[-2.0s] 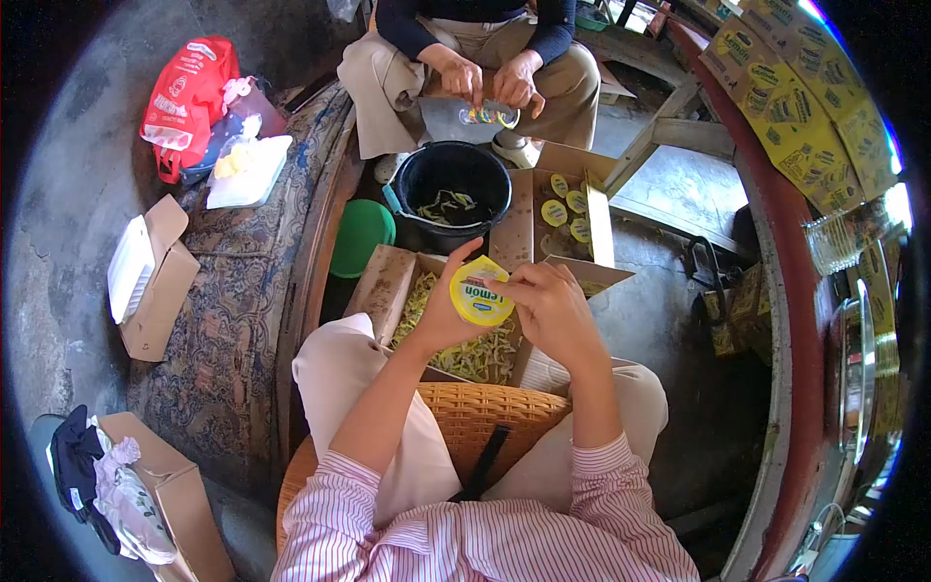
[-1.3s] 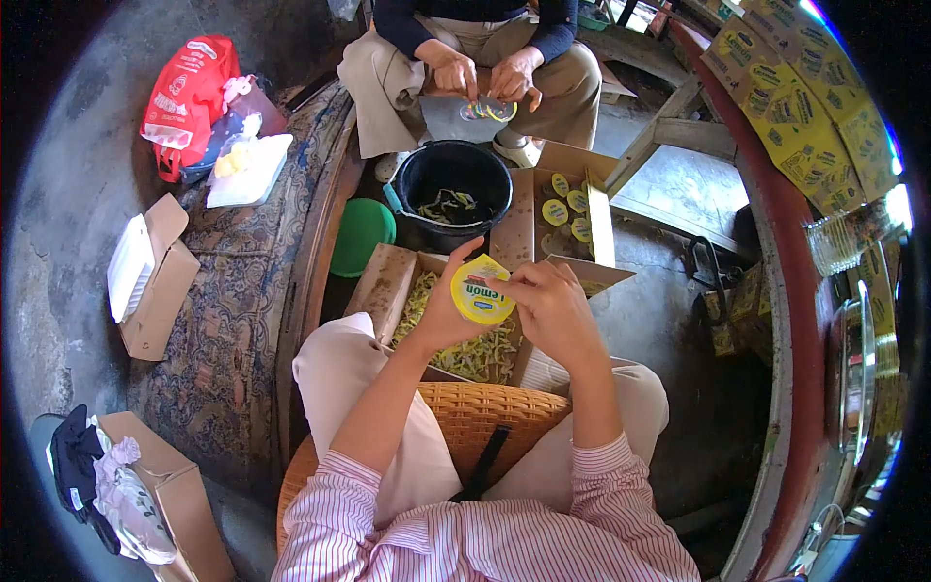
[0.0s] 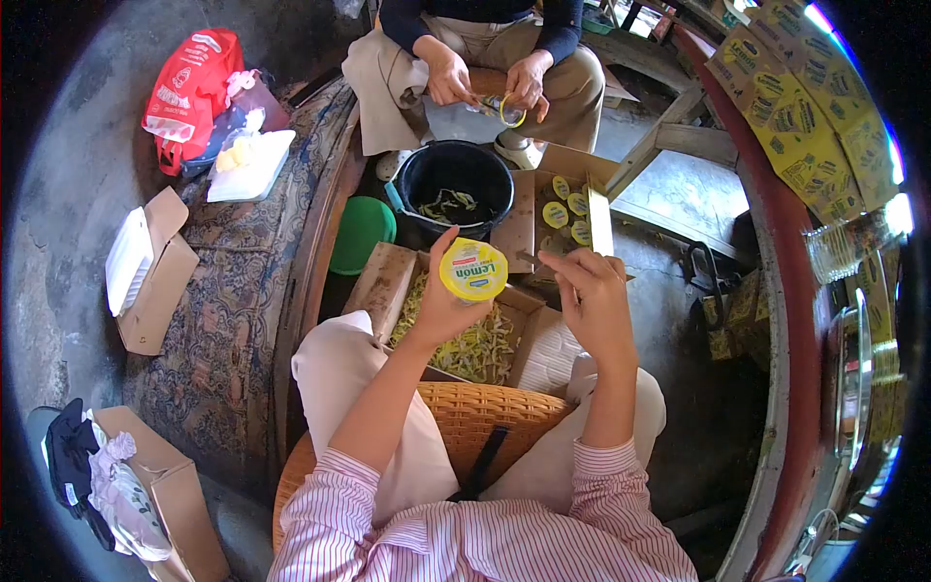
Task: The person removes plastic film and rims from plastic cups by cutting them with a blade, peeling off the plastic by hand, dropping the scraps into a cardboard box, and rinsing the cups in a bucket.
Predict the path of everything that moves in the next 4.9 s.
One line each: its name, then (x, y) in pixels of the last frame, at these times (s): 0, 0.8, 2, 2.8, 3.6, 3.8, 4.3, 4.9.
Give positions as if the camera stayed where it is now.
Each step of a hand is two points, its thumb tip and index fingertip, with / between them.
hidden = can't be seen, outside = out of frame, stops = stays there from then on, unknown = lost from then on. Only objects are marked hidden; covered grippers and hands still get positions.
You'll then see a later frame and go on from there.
clear plastic cup with yellow Lemon film lid: (473, 271) (468, 254) (455, 209) (449, 215) (446, 196) (443, 194) (457, 211) (477, 273)
small metal knife: (559, 266) (558, 257) (579, 254) (574, 252) (573, 251) (575, 255) (574, 262) (519, 285)
left hand: (496, 303)/(461, 230) (488, 270)/(439, 219) (463, 220)/(437, 196) (453, 230)/(437, 202) (462, 202)/(435, 189) (461, 199)/(435, 186) (488, 235)/(441, 192) (498, 292)/(459, 254)
right hand: (566, 280)/(548, 260) (562, 271)/(557, 247) (585, 267)/(584, 244) (581, 264)/(579, 243) (580, 267)/(579, 244) (578, 268)/(577, 242) (579, 277)/(579, 247) (528, 294)/(524, 273)

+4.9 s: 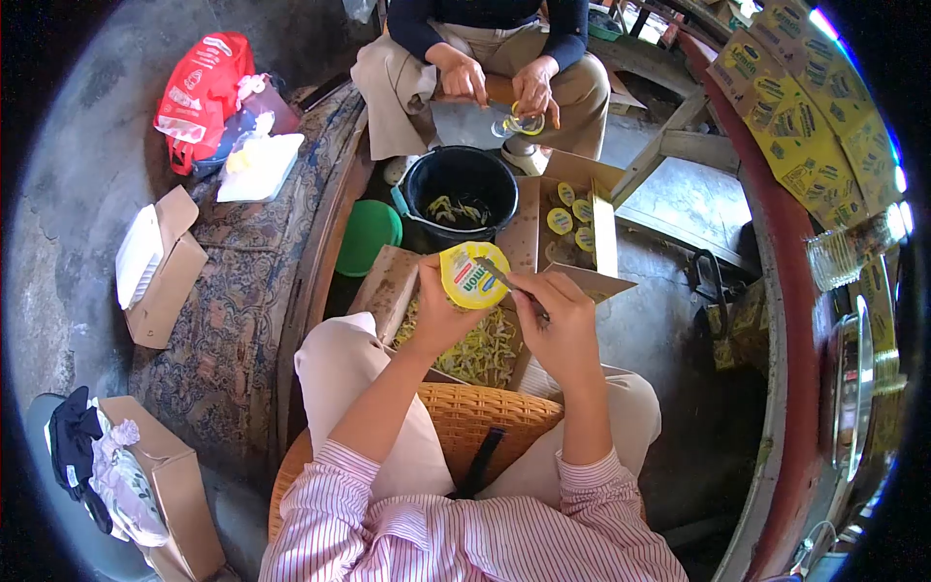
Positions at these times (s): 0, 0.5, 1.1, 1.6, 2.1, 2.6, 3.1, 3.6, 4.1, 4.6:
small metal knife: (512, 288) (499, 277) (499, 277) (501, 277) (498, 274) (501, 278) (502, 279) (499, 278) (512, 285) (567, 280)
left hand: (494, 295)/(456, 258) (506, 302)/(468, 259) (508, 302)/(470, 260) (510, 304)/(470, 259) (511, 303)/(469, 258) (512, 305)/(472, 256) (512, 306)/(473, 257) (513, 308)/(474, 258) (500, 291)/(461, 250) (487, 293)/(464, 240)
right hand: (521, 297)/(516, 276) (515, 295)/(509, 279) (517, 299)/(508, 280) (521, 303)/(512, 282) (520, 303)/(510, 280) (522, 303)/(512, 280) (522, 307)/(510, 284) (520, 307)/(506, 284) (538, 306)/(524, 290) (568, 293)/(563, 272)

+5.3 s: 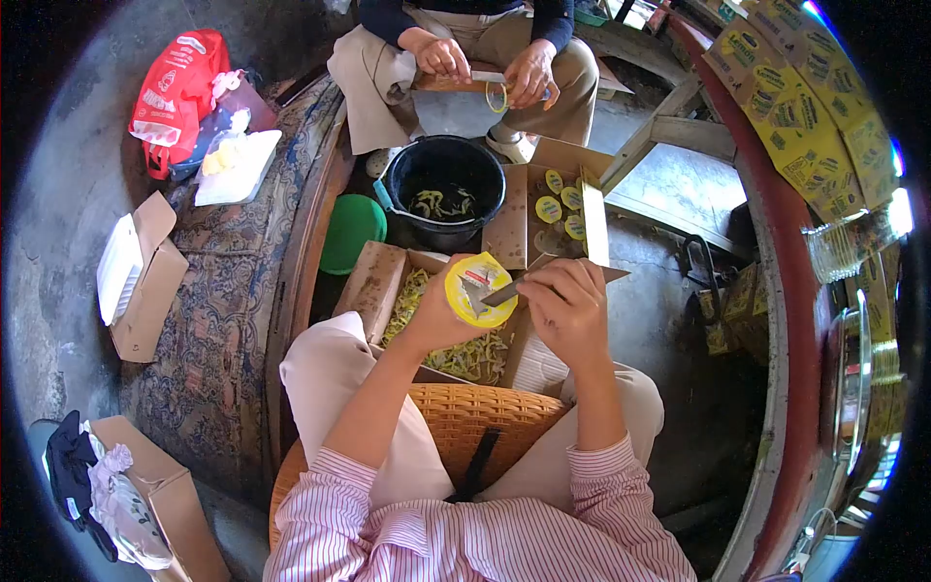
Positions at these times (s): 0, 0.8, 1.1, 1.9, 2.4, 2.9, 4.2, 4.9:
clear plastic cup with yellow Lemon film lid: (480, 291) (483, 295) (479, 289) (472, 273) (483, 285) (481, 292) (485, 287) (481, 294)
small metal knife: (509, 291) (505, 285) (508, 282) (520, 277) stops
left hand: (504, 320)/(489, 264) (495, 329)/(491, 267) (497, 319)/(487, 263) (498, 299)/(464, 246) (505, 310)/(476, 260) (502, 326)/(480, 261) (506, 316)/(487, 260) (506, 324)/(492, 268)

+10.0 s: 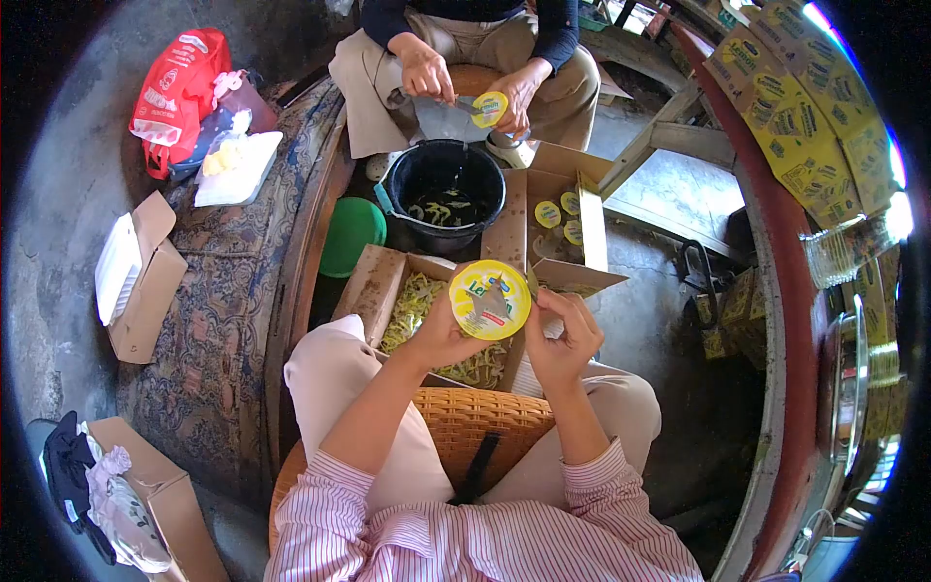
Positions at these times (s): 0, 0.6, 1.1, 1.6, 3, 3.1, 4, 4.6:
left hand: (499, 335)/(498, 275) (503, 348)/(500, 282) (510, 329)/(481, 266) (509, 333)/(491, 271) (514, 329)/(487, 268) (514, 328)/(487, 267) (505, 348)/(496, 278) (497, 330)/(478, 264)

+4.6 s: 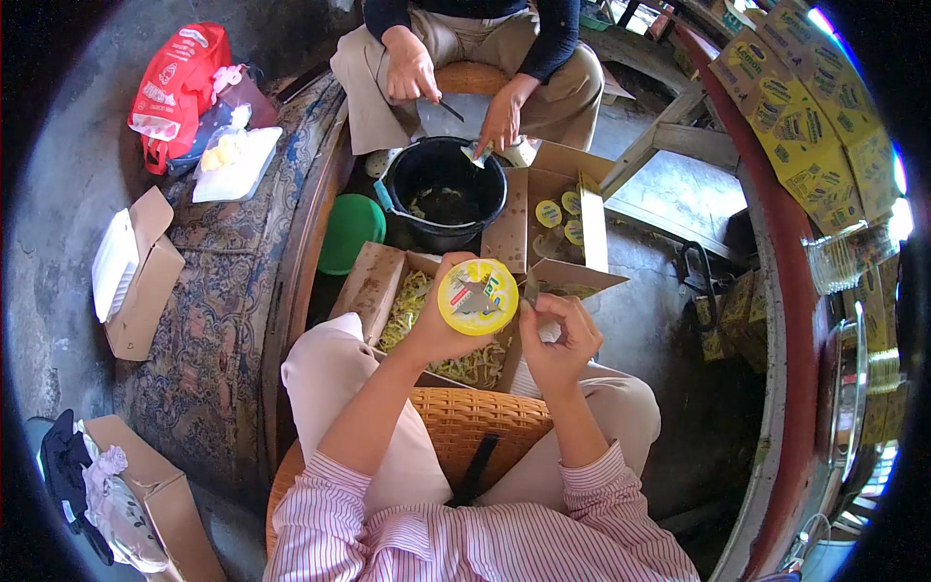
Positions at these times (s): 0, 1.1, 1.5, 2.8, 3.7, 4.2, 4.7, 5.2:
clear plastic cup with yellow Lemon film lid: (477, 297) (482, 308) (476, 300) (481, 319) (486, 312) (486, 317) (452, 285) (431, 226)
small metal knife: (531, 294) (524, 298) (522, 296) (518, 301) (525, 297) (536, 287) (562, 280) (582, 275)
left hand: (498, 332)/(480, 264) (506, 345)/(492, 275) (505, 333)/(484, 266) (496, 356)/(497, 289) (504, 346)/(498, 283) (501, 353)/(501, 290) (474, 317)/(462, 258) (455, 211)/(438, 203)
right hand: (529, 308)/(539, 302) (526, 308)/(530, 299) (524, 309)/(531, 303) (524, 309)/(526, 303) (527, 306)/(531, 301) (532, 299)/(537, 291) (554, 292)/(562, 285) (574, 287)/(587, 283)

